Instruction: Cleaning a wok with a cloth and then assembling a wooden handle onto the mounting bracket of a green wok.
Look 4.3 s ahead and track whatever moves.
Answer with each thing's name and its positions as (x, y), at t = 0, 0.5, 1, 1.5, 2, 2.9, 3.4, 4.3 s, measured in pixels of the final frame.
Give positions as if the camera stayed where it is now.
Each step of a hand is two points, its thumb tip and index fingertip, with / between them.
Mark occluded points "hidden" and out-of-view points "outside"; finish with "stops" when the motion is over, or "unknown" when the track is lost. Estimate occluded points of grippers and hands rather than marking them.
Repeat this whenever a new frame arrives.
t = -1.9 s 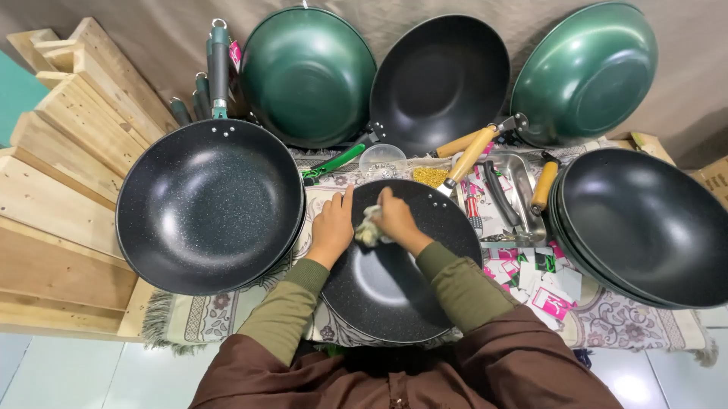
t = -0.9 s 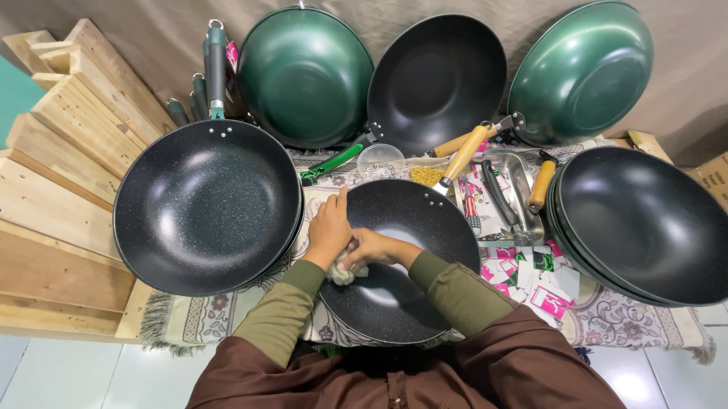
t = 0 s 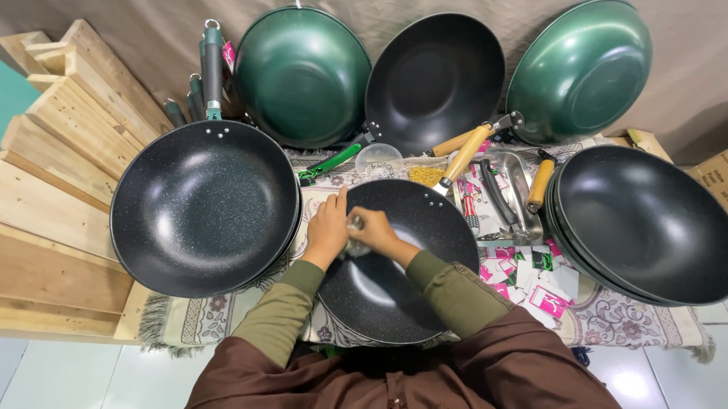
crumpled pale cloth: (355, 236) (405, 205) (413, 306) (357, 228) (371, 191) (390, 321) (436, 252) (438, 275)
left hand: (340, 220)/(343, 186) (336, 219)/(343, 188) (338, 216)/(343, 188) (353, 205)/(342, 190) (355, 201)/(342, 184) (358, 225)/(349, 189) stops
right hand: (345, 234)/(350, 223) (411, 206)/(407, 198) (414, 308)/(404, 296) (350, 237)/(346, 220) (377, 202)/(385, 186) (377, 335)/(377, 320) (445, 252)/(433, 233) (441, 278)/(433, 268)

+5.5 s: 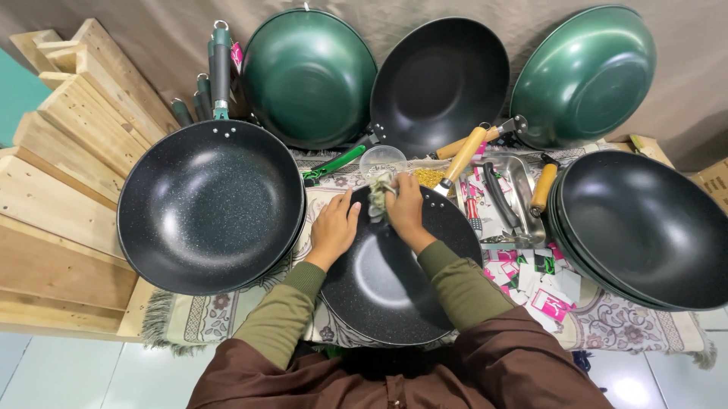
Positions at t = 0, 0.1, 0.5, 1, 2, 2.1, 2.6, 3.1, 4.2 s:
crumpled pale cloth: (380, 195) (369, 199) (349, 285) (414, 302) (386, 312) (406, 314) (432, 217) (430, 170) (439, 177)
left hand: (358, 205)/(350, 190) (357, 203)/(348, 189) (367, 210)/(353, 189) (371, 221)/(359, 191) stops
right hand: (392, 193)/(395, 186) (376, 197)/(381, 190) (338, 270)/(330, 246) (409, 304)/(394, 299) (401, 327)/(378, 311) (412, 327)/(396, 315) (448, 223)/(435, 215) (443, 177)/(438, 166) (450, 185)/(438, 174)

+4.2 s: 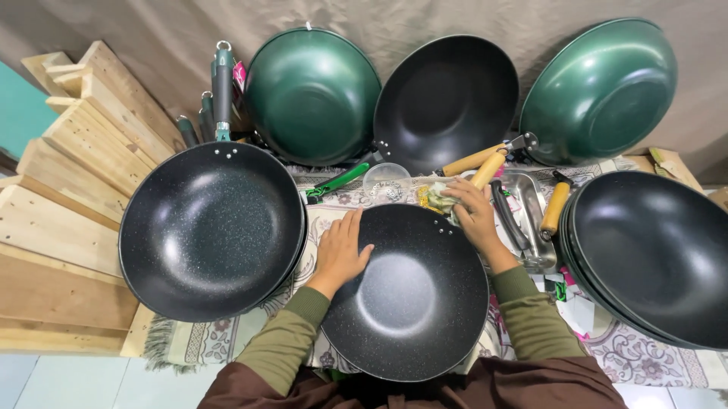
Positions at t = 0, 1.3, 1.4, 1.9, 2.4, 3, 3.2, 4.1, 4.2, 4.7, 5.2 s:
green and black wok with wooden handle: (405, 292) (402, 291) (401, 292) (409, 312) (395, 316) (396, 281) (392, 277) (377, 278) (378, 282) (382, 284) (369, 270)
crumpled pale cloth: (444, 197) (483, 207) (479, 210) (477, 205) (482, 217) (437, 139) (411, 129) (390, 135) (388, 139) (397, 154) (393, 176)
left hand: (371, 246)/(359, 208) (370, 246)/(360, 208) (370, 247)/(362, 209) (385, 266)/(383, 224) (405, 265)/(406, 228) (402, 264)/(395, 210) (405, 234)/(385, 190) (388, 236)/(368, 201) (383, 231)/(371, 202) (382, 234)/(354, 179) (351, 213)/(327, 165)
right hand: (456, 204)/(443, 194) (477, 207)/(488, 199) (471, 203)/(476, 195) (507, 183)/(489, 170) (494, 190)/(479, 186) (395, 135)/(411, 140) (370, 129)/(391, 133) (351, 145)/(375, 140) (351, 156)/(369, 154) (394, 144)/(389, 153) (411, 157)/(378, 160)

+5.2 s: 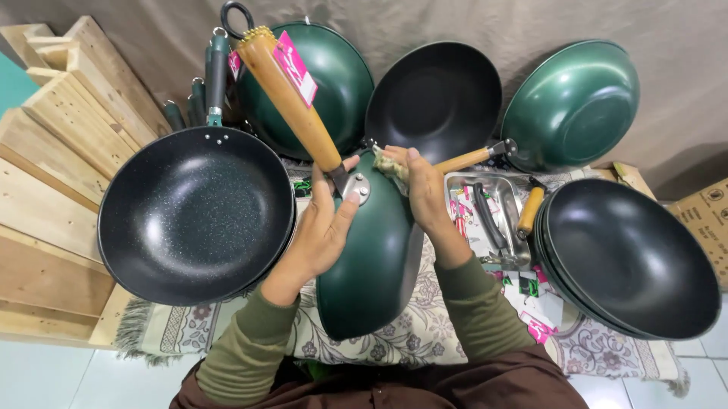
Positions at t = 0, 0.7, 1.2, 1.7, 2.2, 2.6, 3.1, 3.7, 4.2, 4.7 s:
green and black wok with wooden handle: (367, 252) (366, 248) (366, 254) (365, 242) (357, 235) (355, 243) (359, 239) (365, 252) (371, 253) (375, 266)
crumpled pale cloth: (391, 167) (412, 171) (370, 165) (410, 166) (357, 244) (350, 196) (318, 286) (418, 185) (411, 249) (383, 206)
left hand: (354, 196)/(330, 151) (364, 212)/(324, 148) (378, 218)/(340, 153) (358, 206)/(329, 150) (324, 174)/(322, 145) (310, 181)/(331, 143) (325, 183)/(322, 156) (340, 188)/(333, 172) (331, 191)/(315, 170) (374, 229)/(334, 167)
right hand: (410, 149)/(377, 151) (419, 172)/(415, 177) (368, 162)/(362, 151) (421, 175)/(418, 171) (363, 251)/(357, 236) (360, 188)/(347, 172) (321, 298)/(309, 294) (424, 181)/(414, 178) (416, 244)/(409, 249) (390, 203)/(378, 183)

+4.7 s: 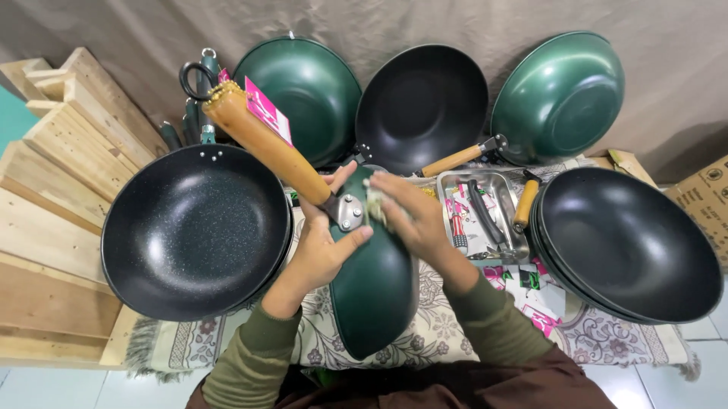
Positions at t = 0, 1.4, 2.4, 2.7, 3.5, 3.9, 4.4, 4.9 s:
green and black wok with wooden handle: (373, 264) (374, 253) (374, 245) (379, 244) (383, 241) (402, 221) stops
crumpled pale cloth: (378, 204) hidden (414, 299) (425, 262) hidden hidden hidden hidden
left hand: (370, 227)/(327, 170) (343, 200)/(311, 175) (321, 198)/(299, 178) (320, 195)/(291, 174) (333, 187)/(323, 172) (396, 232)/(364, 172) (329, 197)/(336, 180) (321, 201)/(325, 192)
right hand: (385, 201)/(371, 183) (408, 255)/(402, 260) (417, 317)/(412, 287) (429, 269)/(422, 248) (429, 258)/(425, 239) (428, 271)/(453, 212) (471, 241)/(460, 216) (465, 254)/(464, 265)

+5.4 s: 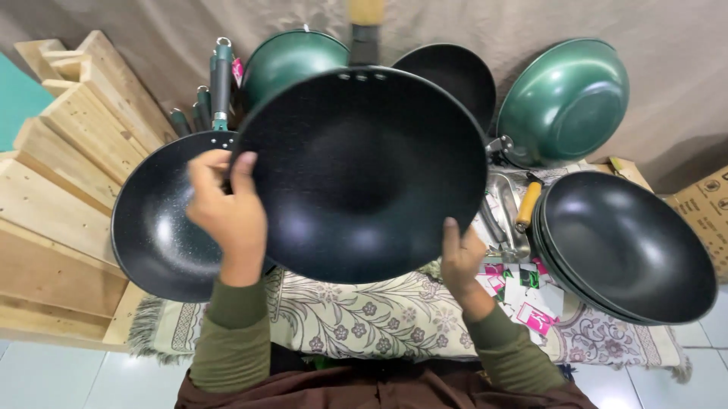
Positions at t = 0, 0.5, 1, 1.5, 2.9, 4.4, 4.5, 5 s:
green and black wok with wooden handle: (358, 175) (178, 190) (188, 208) (205, 214) (218, 215) stops
black wok without handle: (630, 247) (630, 247) (630, 247) (630, 247) (630, 247) (626, 236) (640, 232) (542, 193)
left hand: (252, 152)/(229, 160) (49, 179)/(26, 190) (88, 185)/(71, 186) (129, 194)/(113, 190) (478, 256)/(484, 249) (550, 248)/(542, 257) (551, 248)/(537, 255) (449, 197)/(439, 205)
right hand: (455, 215)/(446, 230) (307, 212)/(309, 215) (286, 219)/(294, 190) (285, 224)/(301, 193) (562, 255)/(562, 237) outside outside (651, 219)/(657, 226)

